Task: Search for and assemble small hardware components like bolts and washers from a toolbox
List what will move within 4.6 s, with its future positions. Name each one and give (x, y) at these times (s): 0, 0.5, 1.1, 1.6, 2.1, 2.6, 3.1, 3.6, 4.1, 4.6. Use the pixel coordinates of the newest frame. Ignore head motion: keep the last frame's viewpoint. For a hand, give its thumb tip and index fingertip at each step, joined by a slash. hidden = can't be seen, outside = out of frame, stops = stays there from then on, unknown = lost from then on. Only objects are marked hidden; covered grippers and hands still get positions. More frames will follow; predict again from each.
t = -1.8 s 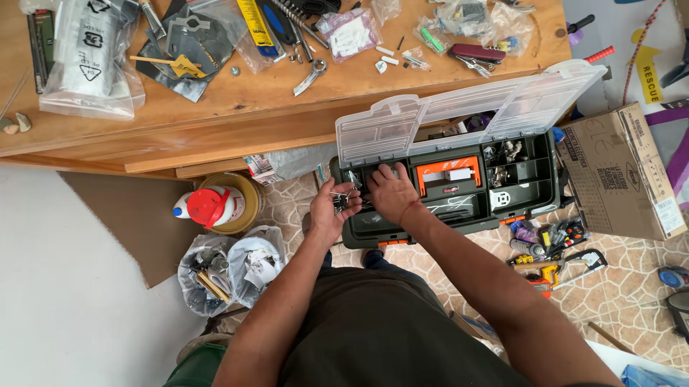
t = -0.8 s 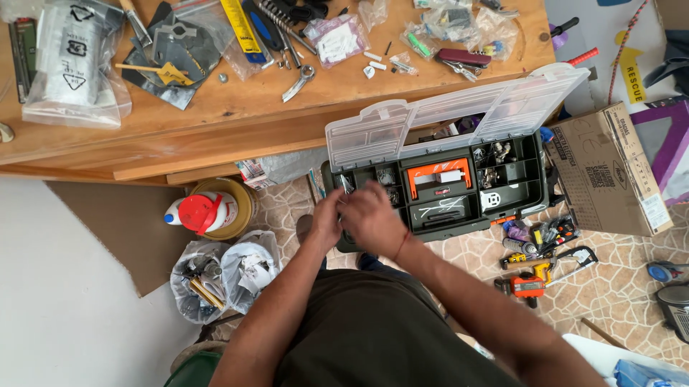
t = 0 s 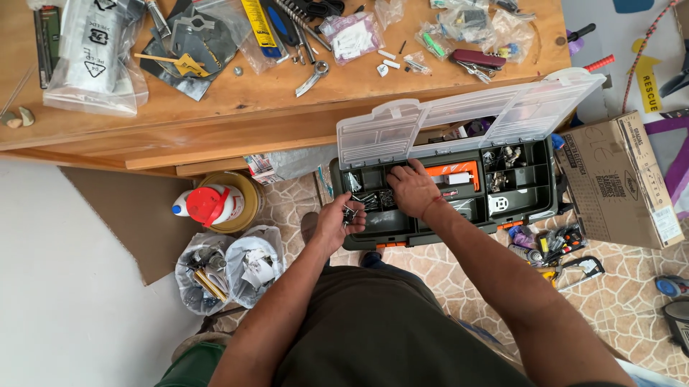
handful of metal bolts and small hardware: (349, 215) (346, 209) (352, 208) (350, 210) (346, 209) (343, 211) (342, 211) (347, 210) (355, 211) (359, 205)
left hand: (350, 193)/(363, 206) (343, 186)/(360, 196) (350, 186)/(366, 195) (347, 187)/(363, 196) (344, 188)/(360, 197) (342, 190)/(358, 199) (341, 190)/(357, 198) (346, 188)/(361, 197) (351, 187)/(369, 198) (357, 180)/(376, 190)
right hand: (396, 191)/(389, 180) (400, 188)/(393, 186) (407, 201)/(401, 181) (410, 187)/(403, 178) (399, 175)/(403, 176) (401, 175)/(395, 179) (402, 172)/(400, 173) (417, 170)/(414, 164) (418, 188)/(418, 181) (394, 173)/(393, 175)

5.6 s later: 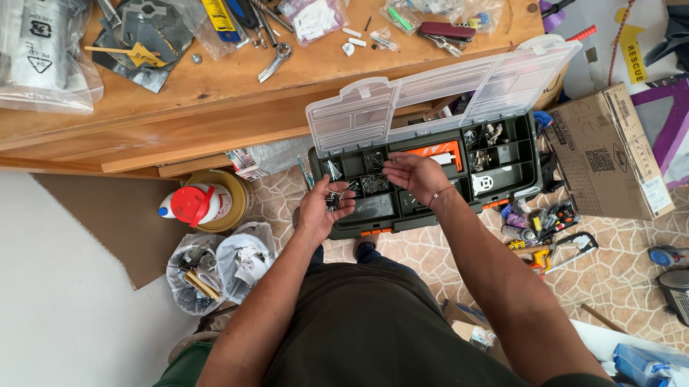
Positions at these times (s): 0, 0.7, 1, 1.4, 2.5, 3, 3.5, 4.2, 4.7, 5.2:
handful of metal bolts and small hardware: (333, 200) (337, 201) (344, 194) (351, 194) (348, 192) (333, 192) (335, 197) stops
left hand: (326, 175)/(347, 184) (330, 178)/(352, 187) (331, 166)/(359, 172) (334, 167)/(361, 172) (328, 163)/(361, 169) (323, 169)/(342, 169) (331, 174)/(347, 176) stops
right hand: (397, 159)/(389, 155) (391, 159)/(385, 156) (393, 167)/(390, 161) (365, 194)/(361, 183) (405, 176)/(403, 160) (419, 178)/(413, 173) (385, 191)/(388, 191) (389, 185)/(390, 185) (380, 189)/(372, 185) (385, 188)/(378, 179)

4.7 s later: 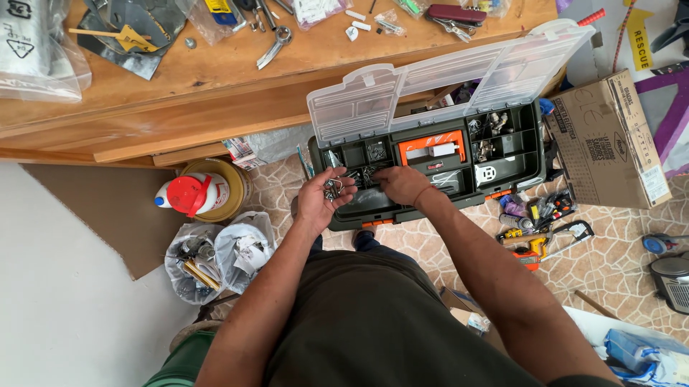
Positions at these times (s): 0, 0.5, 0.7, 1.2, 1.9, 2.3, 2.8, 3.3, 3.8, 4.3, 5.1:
handful of metal bolts and small hardware: (333, 189) (333, 189) (331, 189) (333, 189) (327, 190) (329, 189) (330, 188) (330, 189) (338, 180) (340, 177) (343, 190)
left hand: (330, 168)/(345, 170) (332, 170)/(345, 171) (330, 169)/(342, 170) (333, 170)/(345, 169) (330, 174)/(339, 170) (330, 172)/(340, 168) (330, 171)/(341, 168) (326, 167)/(342, 169) (330, 160)/(347, 159) (332, 157)/(348, 150) (336, 173)/(352, 169)
right hand: (381, 180)/(373, 176) (386, 179)/(379, 170) (402, 167)/(395, 163) (406, 185)/(398, 179) (392, 193)/(387, 178) (391, 195)/(386, 173) (388, 195)/(389, 173) (386, 190)/(383, 175) (389, 173)/(389, 170) (346, 186)/(351, 179) (346, 197)/(354, 194)

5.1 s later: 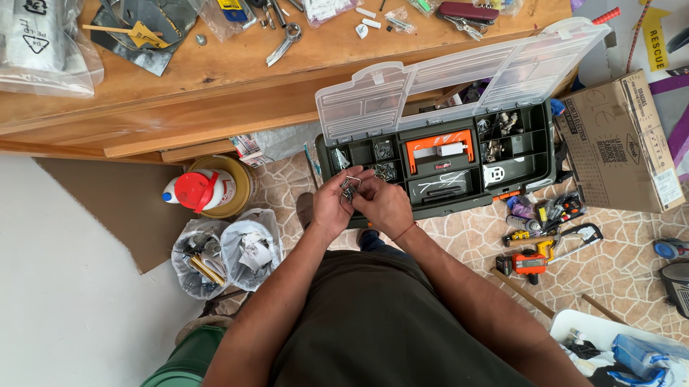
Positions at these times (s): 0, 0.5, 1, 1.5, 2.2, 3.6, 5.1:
small metal screw: hidden hidden hidden (378, 167) hidden (419, 184) (407, 193)
left hand: (342, 171)/(358, 167) (348, 170)/(363, 168) (344, 170)/(359, 168) (329, 164)/(348, 163) (336, 167)/(345, 161) (358, 168)/(365, 171) (351, 169)/(356, 172)
right hand: (351, 195)/(359, 192) (360, 191)/(365, 188) (358, 193)/(359, 187) (378, 173)/(376, 172) (413, 168)/(412, 167) (419, 182)/(422, 185) (409, 193)/(410, 196)

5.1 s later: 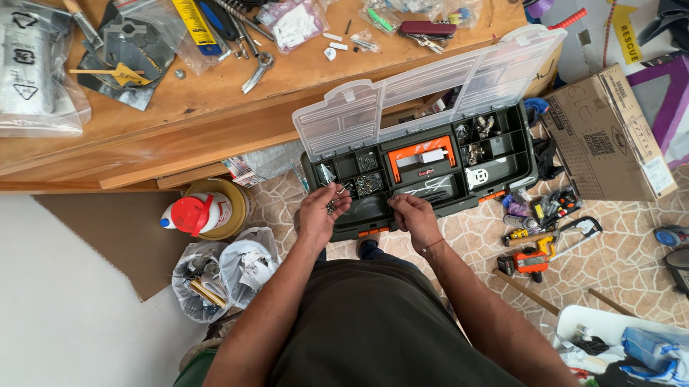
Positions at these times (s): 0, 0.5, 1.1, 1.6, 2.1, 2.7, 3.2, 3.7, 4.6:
handful of metal bolts and small hardware: (334, 202) (325, 195) (313, 206) (314, 203) (319, 197) (344, 193) (333, 192) (342, 192) (351, 189)
small metal screw: (390, 202) (386, 190) (348, 166) (351, 168) hidden hidden hidden hidden hidden
left hand: (333, 183)/(339, 185) (330, 193)/(329, 186) (315, 193)/(318, 187) (288, 176)/(326, 181) (309, 175)/(329, 176) (349, 190)/(350, 175) (335, 182)/(337, 173) (342, 169)/(350, 173) (347, 171)/(357, 170)
right hand: (392, 202)/(393, 205) (385, 195)/(386, 197) (349, 172)/(347, 172) (350, 171)/(349, 173) (372, 168)/(372, 172) (389, 183)/(388, 187) (375, 187)/(378, 182) (362, 186)/(364, 180) (382, 188)/(382, 187)

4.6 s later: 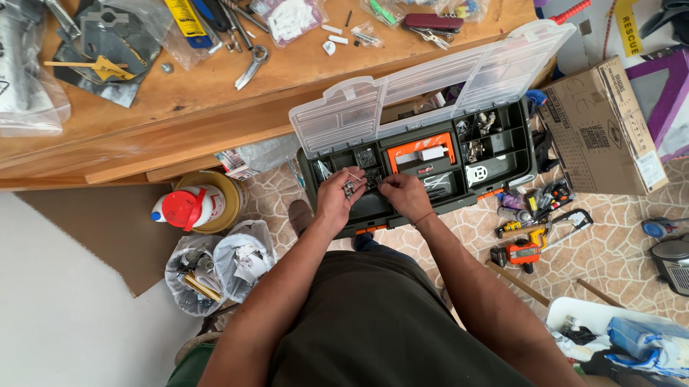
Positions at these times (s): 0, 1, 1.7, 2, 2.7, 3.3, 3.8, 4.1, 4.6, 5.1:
handful of metal bolts and small hardware: (350, 187) (366, 181) (352, 181) (350, 181) (354, 193) (356, 192) hidden hidden hidden hidden
short silver bolt with wide head: hidden hidden hidden hidden (374, 178) (401, 180) (389, 184) (386, 190) (371, 204) (383, 202)
left hand: (346, 168)/(356, 167) (339, 154)/(361, 156) (312, 150)/(333, 178) (305, 148)/(331, 174) (300, 151)/(342, 176) (323, 156)/(372, 142) (331, 189)/(334, 188) (325, 193)/(325, 192) (335, 201)/(333, 200) (327, 195)/(327, 200)
right hand: (381, 186)/(381, 184) (372, 183)/(381, 185) (387, 163)/(384, 155) (387, 176)/(386, 164) (367, 185)/(360, 171) (406, 185)/(398, 166) (395, 183)/(388, 172) (390, 193)/(385, 183) (376, 210)/(372, 202) (390, 206)/(376, 196)

